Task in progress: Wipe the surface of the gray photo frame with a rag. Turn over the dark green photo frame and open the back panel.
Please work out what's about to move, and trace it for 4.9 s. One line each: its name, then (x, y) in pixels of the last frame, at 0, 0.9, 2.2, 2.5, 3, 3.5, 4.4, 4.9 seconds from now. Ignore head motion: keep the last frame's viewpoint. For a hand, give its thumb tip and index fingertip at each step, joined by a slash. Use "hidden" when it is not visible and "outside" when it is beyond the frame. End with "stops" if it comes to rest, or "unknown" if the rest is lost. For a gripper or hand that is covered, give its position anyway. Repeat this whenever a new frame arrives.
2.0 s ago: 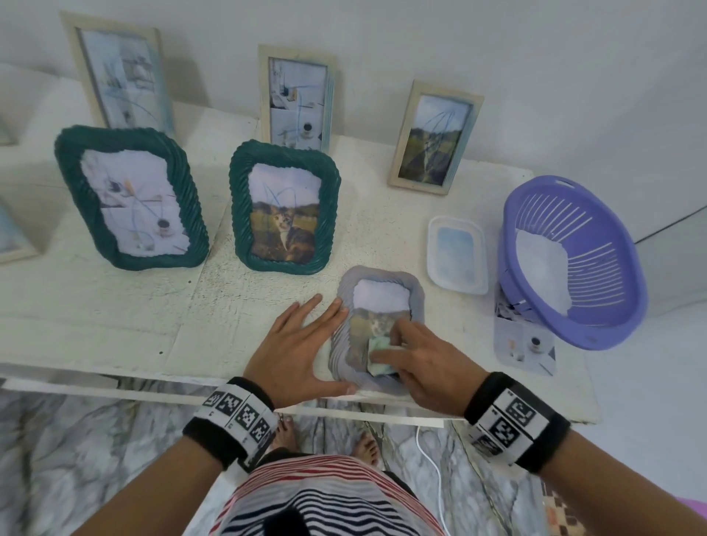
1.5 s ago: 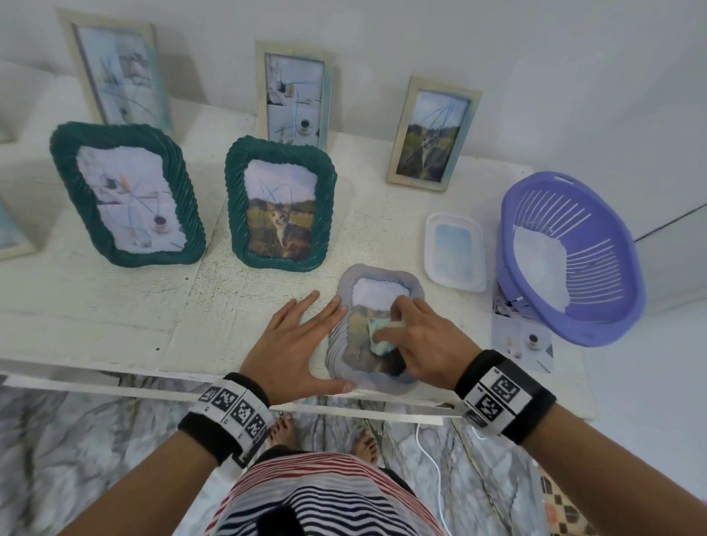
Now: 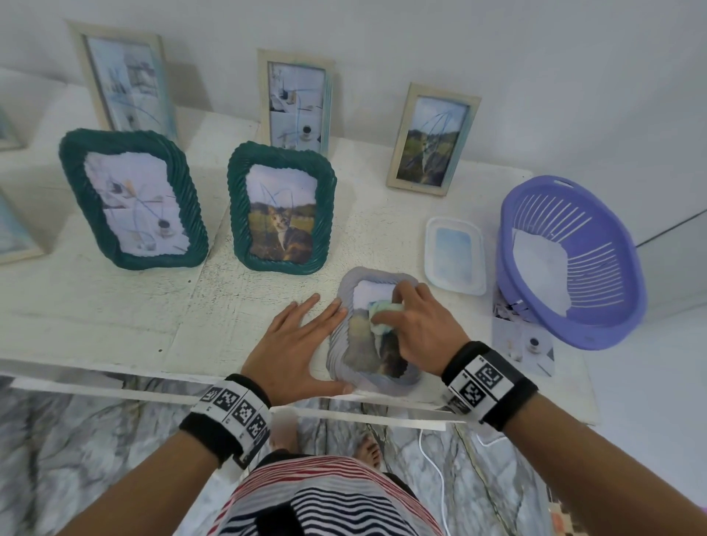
gray photo frame: (377, 330) (377, 330) (370, 306) (375, 289) (377, 292) (407, 252) (403, 233) (404, 232)
pale green-yellow rag: (382, 317) (448, 235) (443, 274) stops
left hand: (353, 385)/(345, 305) (355, 386)/(345, 304) (382, 322)/(364, 293) (386, 301)/(372, 263) (395, 314)/(362, 250) (425, 317)/(378, 222) (399, 290)/(380, 224) (283, 238)/(270, 200)
right hand: (400, 340)/(380, 331) (456, 250)/(451, 229) (413, 300)/(391, 297) (391, 313)/(386, 301) (422, 307)/(416, 289) (485, 211)/(418, 229) (467, 194)/(426, 215) (375, 215)/(368, 202)

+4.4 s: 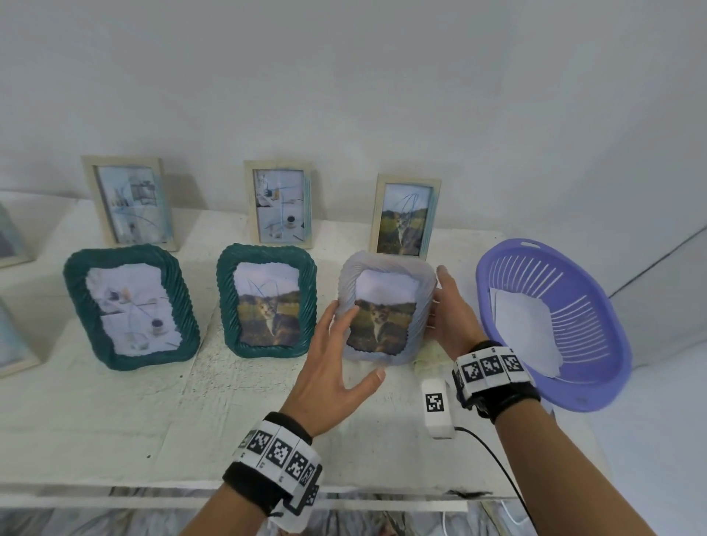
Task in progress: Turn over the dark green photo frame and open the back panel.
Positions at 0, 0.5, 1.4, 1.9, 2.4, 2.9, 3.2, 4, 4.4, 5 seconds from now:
dark green photo frame: (267, 301) (267, 301) (258, 338) (254, 378) (256, 401) (255, 421) stops
brown back panel with stand: hidden hidden hidden hidden (254, 406) (256, 423) stops
cat landscape photo: (268, 304) (268, 304) (256, 340) (247, 375) hidden hidden hidden hidden hidden hidden
left hand: (383, 370)/(359, 306) (267, 330)/(255, 295) (239, 364)/(211, 308) (258, 376)/(246, 322) (199, 390)/(200, 388) (215, 404)/(213, 401) (240, 413)/(227, 368) (257, 400)/(247, 354) (242, 403)/(238, 359) (252, 441)/(228, 370)
right hand: (438, 268)/(405, 288) (350, 302)/(343, 291) (310, 332)/(304, 331) (303, 358)/(289, 349) (323, 400)/(319, 399) (312, 406)/(317, 412) (303, 385)/(297, 358) (263, 418)/(279, 384) (264, 415)/(282, 382) (307, 463)/(273, 471)

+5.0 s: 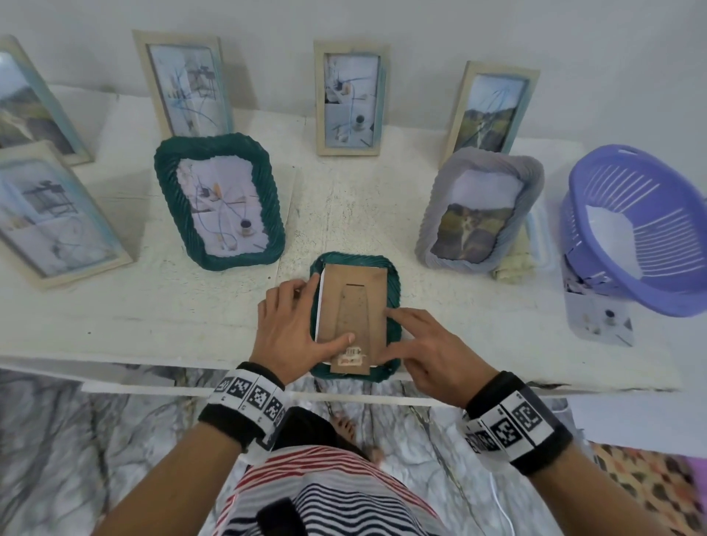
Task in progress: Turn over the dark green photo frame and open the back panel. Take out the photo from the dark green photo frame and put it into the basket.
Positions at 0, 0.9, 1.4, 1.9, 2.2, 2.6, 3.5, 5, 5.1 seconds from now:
brown back panel with stand: (352, 316) (352, 316) (352, 316) (353, 315) (357, 310) (420, 316) (458, 342) stops
cat landscape photo: hidden hidden hidden hidden (323, 314) (323, 314) (347, 315) (579, 341) (588, 346)
left hand: (352, 334)/(317, 273) (325, 359)/(307, 281) (313, 348)/(306, 289) (313, 349)/(318, 304) (313, 348)/(317, 304) (314, 349)/(317, 305) (316, 350)/(317, 304) (324, 352)/(319, 299) (335, 343)/(328, 291)
right hand: (410, 353)/(375, 360) (390, 353)/(371, 340) (371, 349)/(371, 346) (330, 337)/(370, 324) (347, 335)/(380, 327) (410, 344)/(442, 330) (357, 364)/(367, 352) (605, 374)/(603, 366) (609, 381)/(608, 374)

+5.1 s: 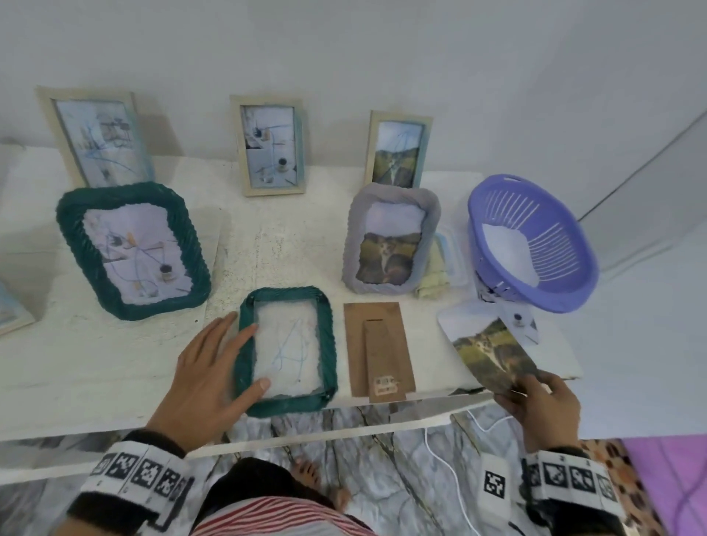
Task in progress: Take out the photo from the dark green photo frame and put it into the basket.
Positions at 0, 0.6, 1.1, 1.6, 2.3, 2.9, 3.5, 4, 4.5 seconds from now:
cat landscape photo: (487, 347) (517, 343) (517, 325) (509, 305) (500, 312) stops
white paper sheet: (509, 253) (509, 253) (509, 253) (509, 253) (509, 253) (500, 263) (524, 236) (478, 228) (306, 303)
purple plastic basket: (532, 243) (532, 243) (537, 237) (544, 234) (516, 248) stops
left hand: (264, 378)/(256, 327) (491, 280)/(513, 259) (504, 258)/(506, 251) (502, 262)/(502, 253) (487, 274)/(479, 233) (485, 280)/(480, 235) (498, 267)/(499, 233) (443, 227)/(448, 218) (283, 314)/(281, 306)
right hand: (520, 377)/(519, 371) (529, 386)/(536, 372) (528, 362)/(521, 357) (519, 328)/(512, 324) (521, 230)/(528, 227) (488, 264)/(489, 223) (543, 190)/(521, 184) (513, 185)/(503, 163) (338, 306)/(344, 262)

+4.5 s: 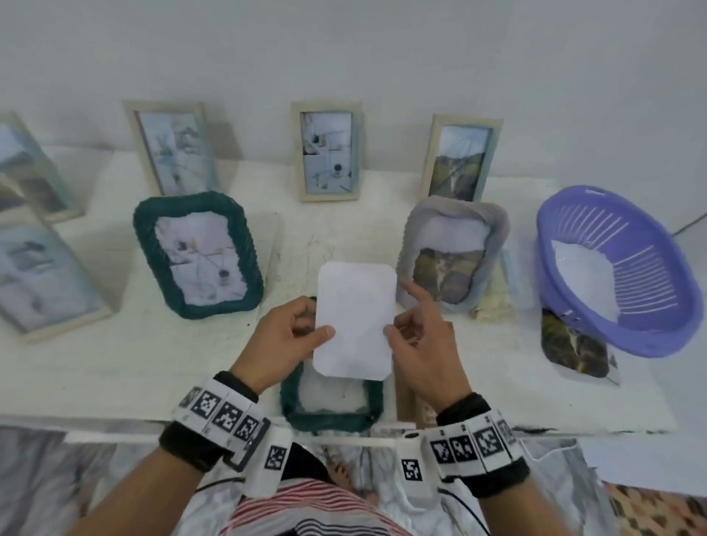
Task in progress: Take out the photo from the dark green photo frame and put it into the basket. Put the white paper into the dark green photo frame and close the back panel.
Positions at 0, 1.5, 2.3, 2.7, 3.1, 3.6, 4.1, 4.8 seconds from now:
brown back panel with stand: (411, 400) (411, 400) (411, 400) (422, 370) (409, 367) (335, 365) stops
white paper sheet: (355, 320) (330, 365) (330, 365) (331, 367) (331, 367) (331, 367) hidden hidden
left hand: (331, 329)/(330, 321) (308, 371)/(299, 329) (307, 371)/(298, 328) (291, 373)/(293, 345) (285, 385)/(297, 354) (287, 385)/(298, 354) (288, 384)/(299, 354) (329, 392)/(337, 370)
right hand: (388, 325)/(398, 279) (360, 360)/(362, 336) (361, 361)/(365, 335) (410, 371)/(446, 363) (394, 371)/(432, 372) (319, 365)/(358, 340) (319, 368)/(359, 344) (392, 393)/(377, 389)

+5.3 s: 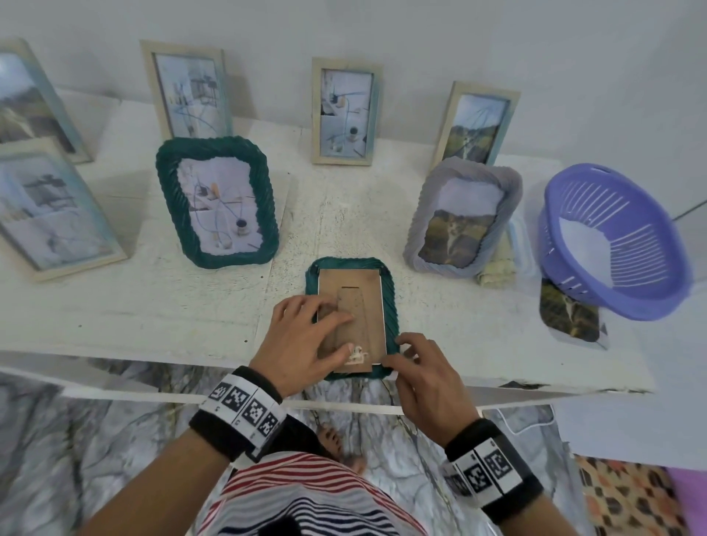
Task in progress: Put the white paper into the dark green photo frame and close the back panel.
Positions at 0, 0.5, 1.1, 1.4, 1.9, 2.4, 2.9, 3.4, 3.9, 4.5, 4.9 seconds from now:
left hand: (351, 345)/(348, 321) (360, 353)/(349, 322) (359, 354)/(349, 322) (359, 354)/(349, 322) (360, 355)/(349, 322) (359, 353)/(351, 322) (312, 364)/(308, 357) (311, 369)/(317, 358) (313, 368)/(316, 363) (351, 324)/(350, 294) (351, 325)/(349, 295)
right hand: (405, 375)/(386, 367) (387, 369)/(396, 369) (390, 362)/(395, 358) (389, 360)/(396, 357) (390, 365)/(393, 364) (386, 367)/(390, 362) (360, 379)/(364, 352) (358, 375)/(362, 349) (357, 377)/(362, 349) (377, 291)/(385, 272) (381, 288)/(381, 272)

